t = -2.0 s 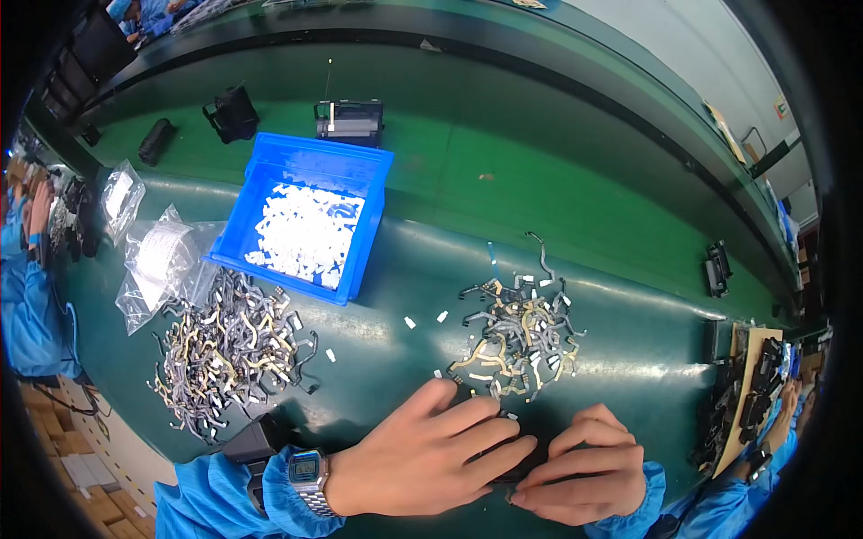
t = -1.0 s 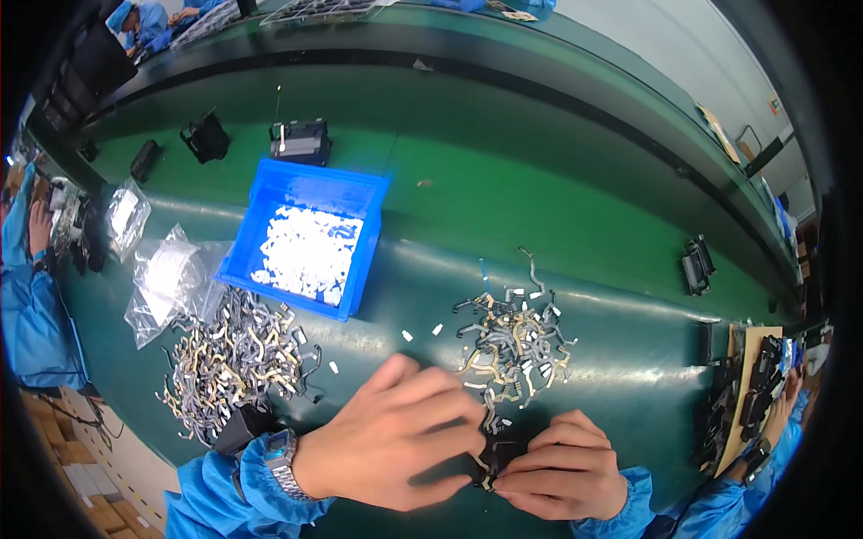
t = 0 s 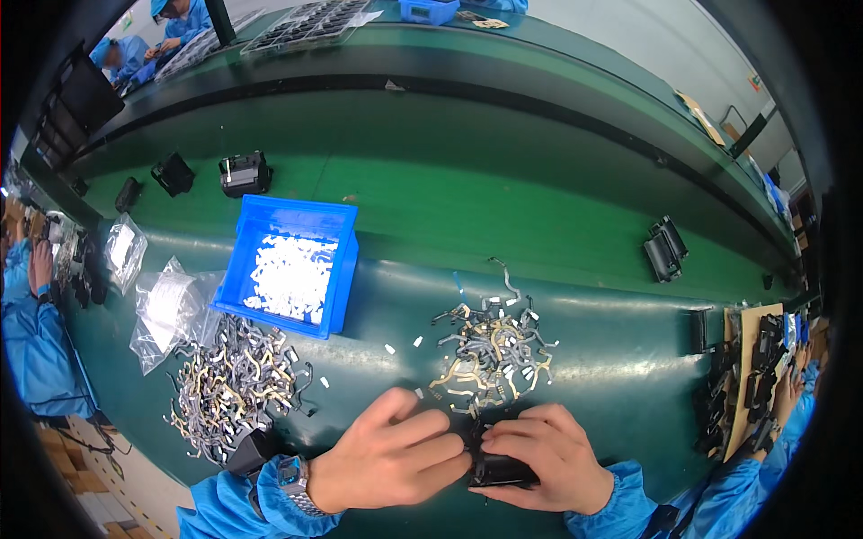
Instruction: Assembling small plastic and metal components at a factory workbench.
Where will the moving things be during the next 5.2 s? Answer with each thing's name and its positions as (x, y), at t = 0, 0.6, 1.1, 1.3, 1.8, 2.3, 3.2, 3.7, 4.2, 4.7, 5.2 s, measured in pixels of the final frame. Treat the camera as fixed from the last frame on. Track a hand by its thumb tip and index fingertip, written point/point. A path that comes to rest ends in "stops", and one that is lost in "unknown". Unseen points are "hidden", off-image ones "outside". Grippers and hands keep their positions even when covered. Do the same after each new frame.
black plastic housing: (500, 461) (499, 460) (513, 461) (510, 467) (510, 442) (513, 444) (659, 214) (628, 209) stops
black plastic housing: (659, 256) (659, 256) (659, 256) (659, 256) (659, 256) (659, 256) (659, 256) (538, 231) (520, 417) (506, 477) (499, 468)
left hand: (444, 464)/(454, 462) (445, 461)/(454, 454) (469, 463)/(488, 451) (459, 476)/(485, 466) (462, 478)/(482, 470) (469, 485)/(490, 473) (483, 474)/(491, 463) (483, 465)/(487, 455) (466, 444)/(469, 436) (460, 445)/(460, 430) (449, 452)/(455, 442)
right hand: (477, 485)/(483, 446) (481, 481)/(484, 444) (493, 486)/(492, 443) (491, 493)/(489, 454) (498, 491)/(500, 480) (501, 490)/(504, 496) (636, 214)/(665, 195) (539, 271)/(544, 254) (549, 467)/(522, 458) (468, 511)/(469, 498) (523, 466)/(535, 448)

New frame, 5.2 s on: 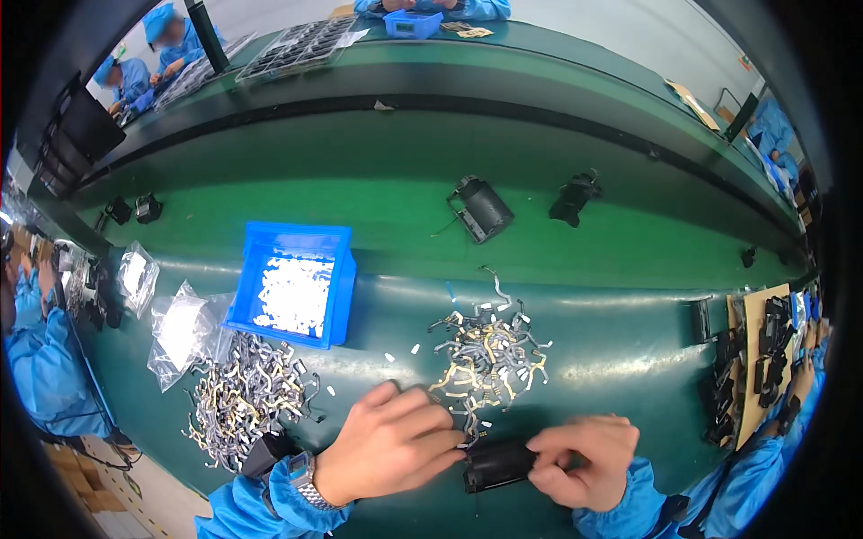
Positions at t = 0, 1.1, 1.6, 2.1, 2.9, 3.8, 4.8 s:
thin bent metal lever: (468, 439) (514, 430) (498, 442) (519, 439) (537, 431) (491, 505) (484, 498)
left hand: (453, 452)/(458, 442) (466, 457)/(485, 450) (464, 443)/(464, 438) (383, 393)/(406, 354) (472, 513)/(499, 465) (470, 496)/(509, 455) (473, 495)/(509, 455)
right hand: (523, 463)/(533, 446) (498, 452)/(507, 446) (490, 452)/(494, 448) (510, 447)/(521, 440) (545, 475)/(555, 456) (532, 517)/(511, 517) (507, 513)/(484, 512)

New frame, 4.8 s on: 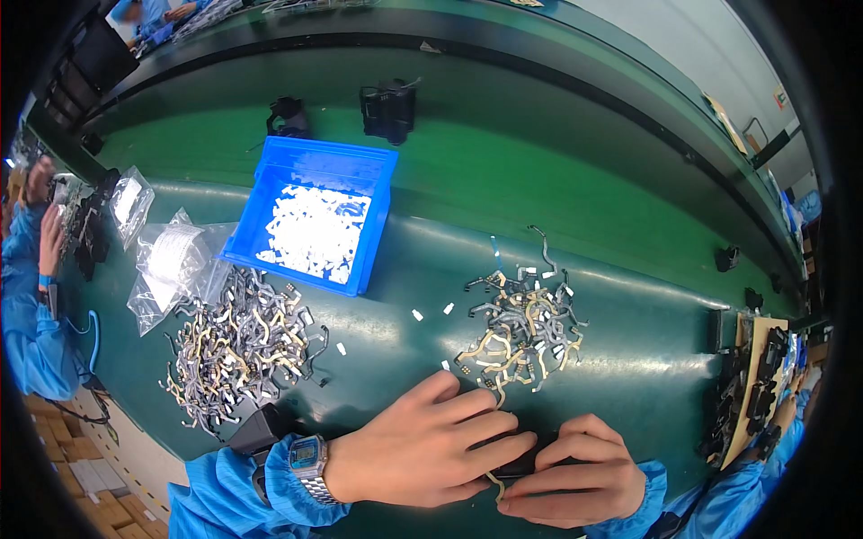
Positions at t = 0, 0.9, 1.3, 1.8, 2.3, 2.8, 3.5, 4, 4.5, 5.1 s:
black plastic housing: (516, 458) (515, 458) (513, 453) (519, 460) (523, 458) (524, 450) (534, 442) (530, 429) (530, 420) (534, 419)
left hand: (482, 481)/(529, 441) (482, 484)/(529, 442) (481, 479)/(504, 448) (467, 456)/(472, 454) (461, 450)/(467, 445) (468, 443)/(478, 434) (485, 443)/(503, 428) (486, 456)/(500, 440) (479, 460)/(501, 445) (496, 453)/(523, 451)
right hand: (518, 505)/(499, 503) (510, 496)/(495, 492) (508, 489)/(498, 480) (497, 484)/(509, 447) (502, 471)/(505, 431) (504, 466)/(508, 424) (522, 459)/(515, 419) (508, 476)/(509, 458) (502, 472)/(511, 459) (555, 438)/(558, 389)

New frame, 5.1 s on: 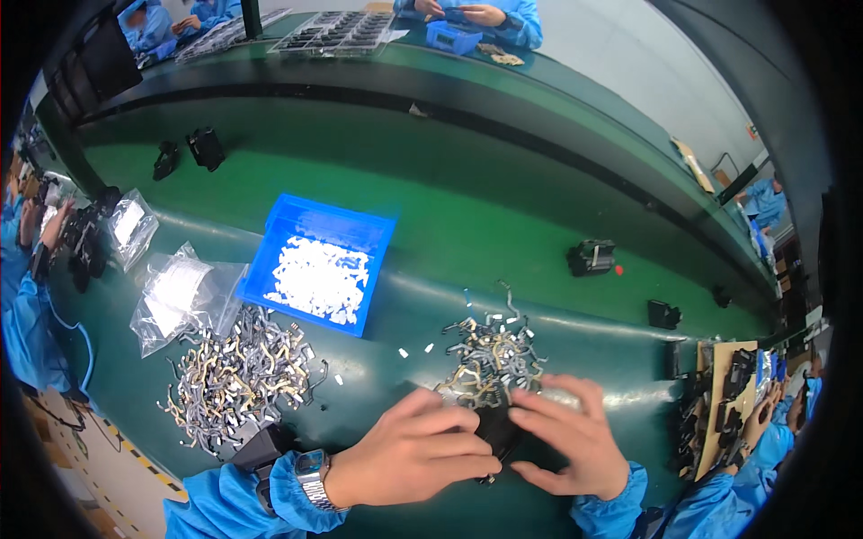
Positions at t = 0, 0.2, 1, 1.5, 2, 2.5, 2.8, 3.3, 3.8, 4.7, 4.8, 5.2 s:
black plastic housing: (499, 431) (507, 443) (302, 163) stops
black plastic housing: (592, 257) (592, 257) (562, 256) (510, 458) (496, 459) (521, 460) (504, 473) stops
left hand: (470, 469)/(493, 465) (475, 463)/(498, 451) (465, 436)/(478, 422) (453, 436)/(465, 424) (455, 438)/(463, 428) (452, 426)/(460, 412) (447, 413)/(452, 403) (481, 444)/(484, 435) (472, 448)/(488, 435) (290, 310)/(320, 286) (373, 383)/(423, 368) (478, 464)/(487, 452)
right hand: (521, 455)/(520, 413) (521, 440)/(505, 393) (540, 275)/(568, 234) (497, 497)/(491, 451) (481, 498)/(458, 452) (506, 469)/(521, 435) (486, 490)/(505, 452) (487, 457)/(493, 444) (488, 451)/(494, 443) (517, 438)/(524, 437) (513, 445)/(520, 443) (491, 463)/(499, 455)

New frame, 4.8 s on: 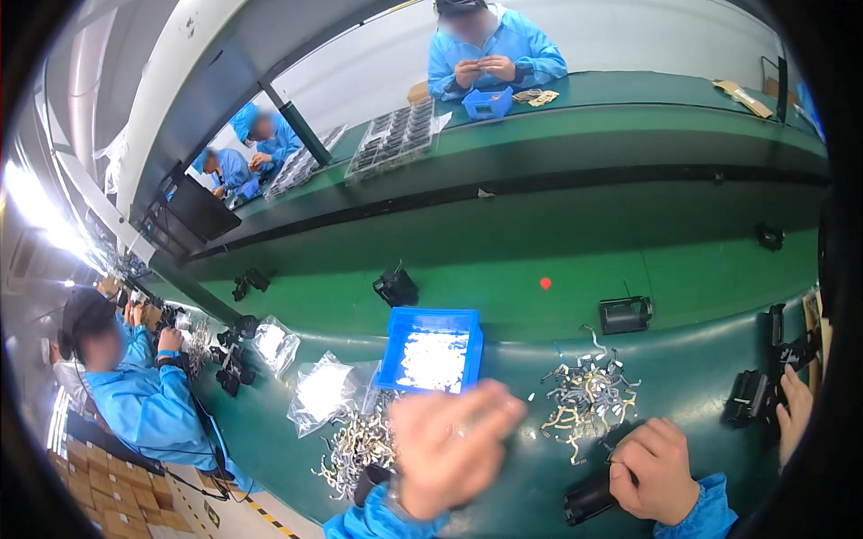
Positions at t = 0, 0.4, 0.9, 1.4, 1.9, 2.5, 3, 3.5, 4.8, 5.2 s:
black plastic housing: (596, 496) (596, 496) (596, 496) (591, 487) (587, 489) (581, 489) (576, 486) (579, 490) (589, 474) (582, 458)
thin bent metal lever: (614, 451) (616, 454) (621, 458) (587, 523) (586, 520) (574, 514) hidden hidden hidden hidden
left hand: (480, 427)/(509, 410) (579, 487)/(583, 475) (582, 522)/(577, 477) (570, 516)/(607, 474) (567, 519)/(608, 477) (568, 518)/(607, 476) (558, 505)/(557, 499) (553, 498)/(555, 495) (569, 506)/(580, 489) (563, 497)/(578, 486)
right hand: (615, 467)/(622, 464) (596, 486)/(600, 478) (625, 469)/(632, 455) (622, 525)/(605, 530) (619, 521)/(605, 524) (588, 526)/(573, 524) (587, 515)/(584, 506) (570, 519)/(587, 490) (593, 514)/(595, 489) (590, 509)/(597, 492)

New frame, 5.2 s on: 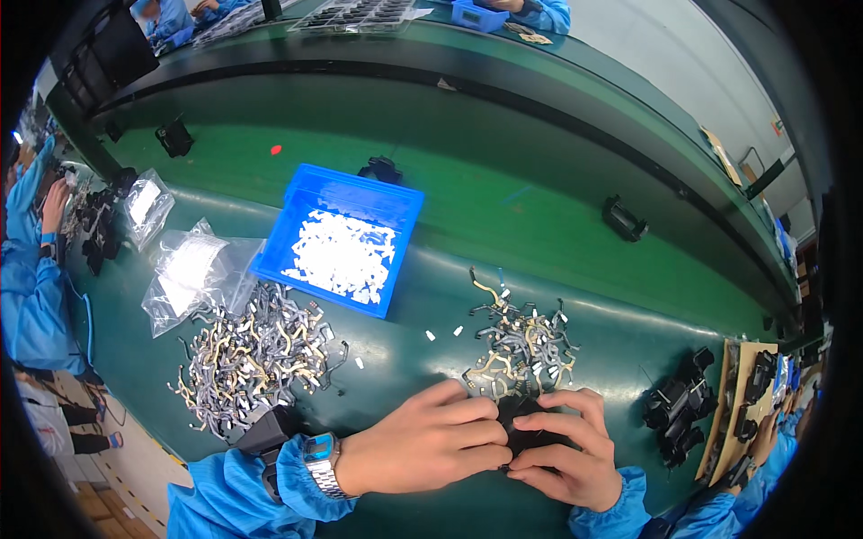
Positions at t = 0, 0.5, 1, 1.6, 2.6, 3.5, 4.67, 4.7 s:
black plastic housing: (526, 429) (527, 427) (521, 424) (527, 446) (655, 202) stops
black plastic housing: (623, 218) (623, 218) (623, 218) (623, 218) (536, 193) (555, 425) (506, 456) (506, 456)
left hand: (479, 464)/(499, 455) (484, 468)/(502, 458) (492, 469)/(505, 454) (498, 467)/(518, 457) (502, 448)/(511, 436) (483, 427)/(493, 415) (502, 442)/(513, 430) (504, 445)/(516, 435)
right hand: (506, 481)/(516, 463) (501, 484)/(510, 473) (509, 479)/(516, 472) (530, 461)/(517, 422) (538, 217)/(540, 195) (494, 489)/(517, 441) (515, 450)/(530, 438) (511, 452)/(525, 445)

